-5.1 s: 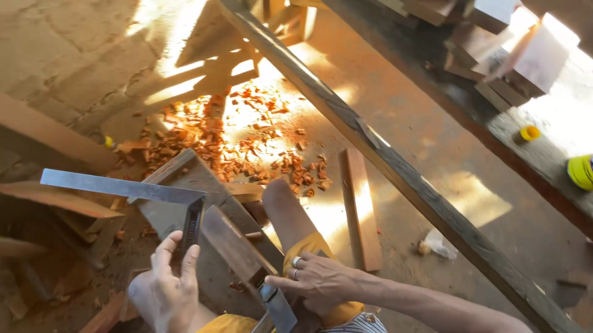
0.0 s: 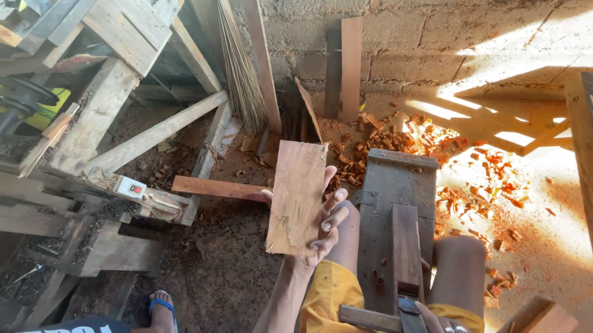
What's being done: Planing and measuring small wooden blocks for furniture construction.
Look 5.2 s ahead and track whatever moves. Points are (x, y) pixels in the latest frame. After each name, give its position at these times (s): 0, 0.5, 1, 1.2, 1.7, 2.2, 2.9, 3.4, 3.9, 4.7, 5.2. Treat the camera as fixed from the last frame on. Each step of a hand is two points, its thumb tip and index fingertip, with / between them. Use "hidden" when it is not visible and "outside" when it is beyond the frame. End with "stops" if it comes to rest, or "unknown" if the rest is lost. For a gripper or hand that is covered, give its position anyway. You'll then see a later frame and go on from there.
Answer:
wooden hand plane with crossbar handle: (408, 282) (407, 275) (416, 283) (436, 285) (476, 288) (468, 284) (463, 287) (459, 287) (458, 289) (448, 280) (392, 289)
small rectangular wooden block: (296, 198) (304, 193) (336, 186) (363, 163) (402, 210) (402, 210) (394, 170) (403, 168) (398, 182) (385, 178) (368, 194)
left hand: (261, 192)/(330, 168) (266, 185)/(336, 165) (326, 171)/(343, 152) (384, 180)/(343, 142) (401, 277)/(401, 241) (382, 173)/(369, 154) (389, 191)/(377, 177) (400, 179)/(387, 173) (390, 204)/(380, 196) (383, 194)/(374, 188) (367, 225)/(373, 203)
right hand: (417, 319)/(423, 299) (393, 323)/(418, 291) (407, 324)/(427, 301) (434, 325)/(447, 306) outside/(491, 322) (479, 329)/(483, 319) (478, 332)/(480, 317) (470, 330)/(475, 315) (466, 327)/(473, 313) (454, 322)/(465, 305) outside/(402, 314)

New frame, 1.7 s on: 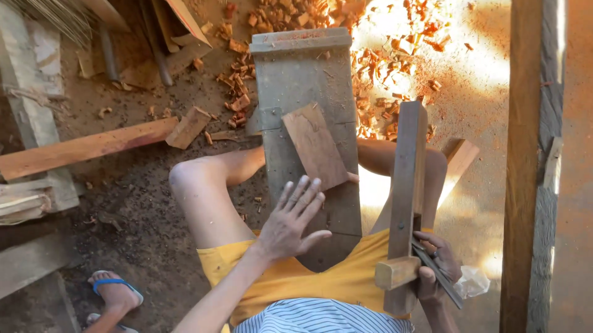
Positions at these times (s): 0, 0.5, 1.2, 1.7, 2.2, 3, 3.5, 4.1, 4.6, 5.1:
metal try square with black handle: hidden hidden hidden hidden hidden hidden hidden outside outside (543, 250)
wooden hand plane with crossbar handle: (406, 208) (397, 203) (393, 214) (389, 218) (388, 220) (377, 215) (326, 239) (334, 255) stops
small rectangular wooden block: (315, 148) (315, 148) (285, 96) (293, 94) (296, 108) (280, 103) (261, 147) (284, 165) (346, 243) (338, 246)
left hand: (329, 233)/(319, 190) (269, 107)/(243, 78) (286, 134)/(264, 117) (292, 120)/(273, 109) (294, 147)/(278, 139) (281, 134)/(272, 121) (270, 198)/(272, 152) (285, 177)/(302, 189) (345, 307)/(341, 201) outside/(330, 208)
right hand: (424, 270)/(423, 235) (414, 266)/(415, 233) (413, 271)/(412, 235) (406, 273)/(408, 237) (401, 268)/(406, 236) (389, 270)/(397, 235) (345, 288)/(339, 264) outside outside outside

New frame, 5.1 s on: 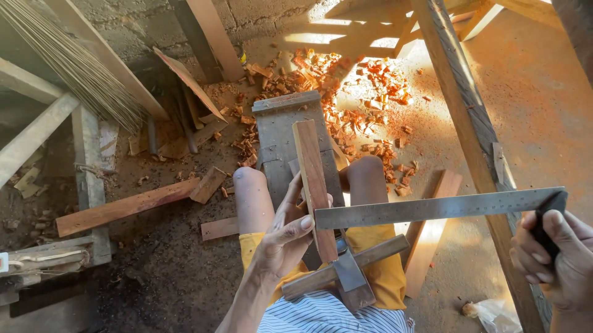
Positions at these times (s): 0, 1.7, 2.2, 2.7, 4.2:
wooden hand plane with crossbar handle: (342, 254) (342, 254) (342, 254) (342, 254) (325, 147)
small rectangular wooden block: (315, 188) (298, 137) (298, 142) (291, 142) (284, 134)
left hand: (309, 224)/(310, 170) (321, 156)/(297, 146) (299, 154)/(296, 156) (293, 152)/(292, 154) (271, 151)/(264, 142)

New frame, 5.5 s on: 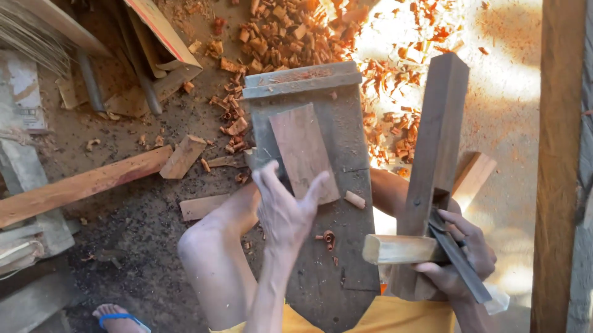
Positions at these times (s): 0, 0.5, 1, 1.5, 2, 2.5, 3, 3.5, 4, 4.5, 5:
wooden hand plane with crossbar handle: (431, 183) (441, 177) (443, 175) (442, 176) (443, 176) (439, 174) (430, 177) (358, 116) (297, 59) (302, 106) (296, 43)
small rectangular wooden block: (304, 154) (300, 157) (301, 148) (305, 139) (305, 139) (305, 139) (294, 136) (270, 310) stops
left hand: (329, 183)/(277, 166) (310, 212)/(272, 180) (298, 205)/(280, 174) (295, 194)/(275, 163) (223, 132)/(216, 108) (277, 133)/(324, 113) (325, 153)/(275, 144) (249, 160)/(216, 100) (324, 130)/(276, 53) (337, 195)/(275, 126) (334, 128)/(268, 63)
right hand: (411, 261)/(450, 212) (419, 253)/(459, 210) (424, 254)/(462, 211) (424, 257)/(460, 212) (426, 254)/(463, 212) (418, 257)/(456, 212) (408, 258)/(452, 210) (343, 199)/(367, 144) (302, 104)/(310, 51) (322, 156)/(327, 109) (305, 112)/(320, 46)

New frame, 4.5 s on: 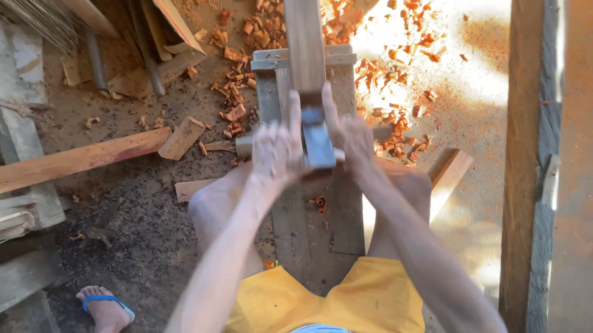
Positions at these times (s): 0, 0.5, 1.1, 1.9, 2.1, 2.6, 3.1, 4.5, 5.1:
wooden hand plane with crossbar handle: (309, 88) (311, 30) (313, 87) (305, 26) (305, 59) (294, 52) (301, 161) (298, 161) (291, 67)
left hand: (341, 161)/(290, 95) (342, 100)/(287, 40) (343, 152)/(292, 98) (337, 84)/(295, 25) (339, 128)/(298, 70) (325, 121)/(293, 82) (326, 213)/(298, 169) (315, 207)/(295, 171) (317, 121)/(288, 81)
right hand: (325, 133)/(334, 88) (315, 89)/(334, 28) (327, 129)/(333, 88) (306, 76)/(315, 38) (319, 111)/(326, 60) (307, 110)/(313, 59) (319, 190)/(310, 170) (316, 207)/(308, 179) (296, 120)/(296, 97)

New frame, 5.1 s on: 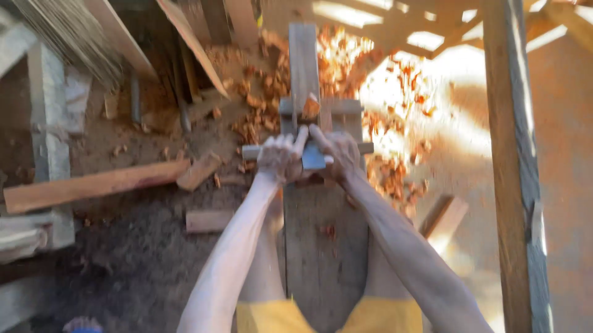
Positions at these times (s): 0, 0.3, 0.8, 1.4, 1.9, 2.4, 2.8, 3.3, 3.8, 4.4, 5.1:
wooden hand plane with crossbar handle: (306, 106) (307, 65) (307, 172) (311, 145) (315, 93) (314, 122) (318, 128) (320, 106) (319, 96) (328, 162) (329, 115)
left hand: (325, 151)/(302, 118) (328, 124)/(309, 83) (331, 230)/(306, 188) (335, 200)/(311, 162) (334, 148)/(313, 110) (339, 175)/(314, 138) (338, 185)/(316, 147) (340, 161)/(317, 126) (339, 149)/(315, 114) (351, 216)/(327, 174) (348, 173)/(326, 136)
right hand: (308, 150)/(310, 130) (311, 132)/(315, 108) (321, 216)/(315, 190) (320, 194)/(320, 164) (313, 140)/(319, 120) (318, 169)/(324, 141) (324, 174)/(323, 150) (321, 151)/(327, 130) (317, 141)/(326, 125) (334, 209)/(335, 179) (329, 164)/(336, 142)

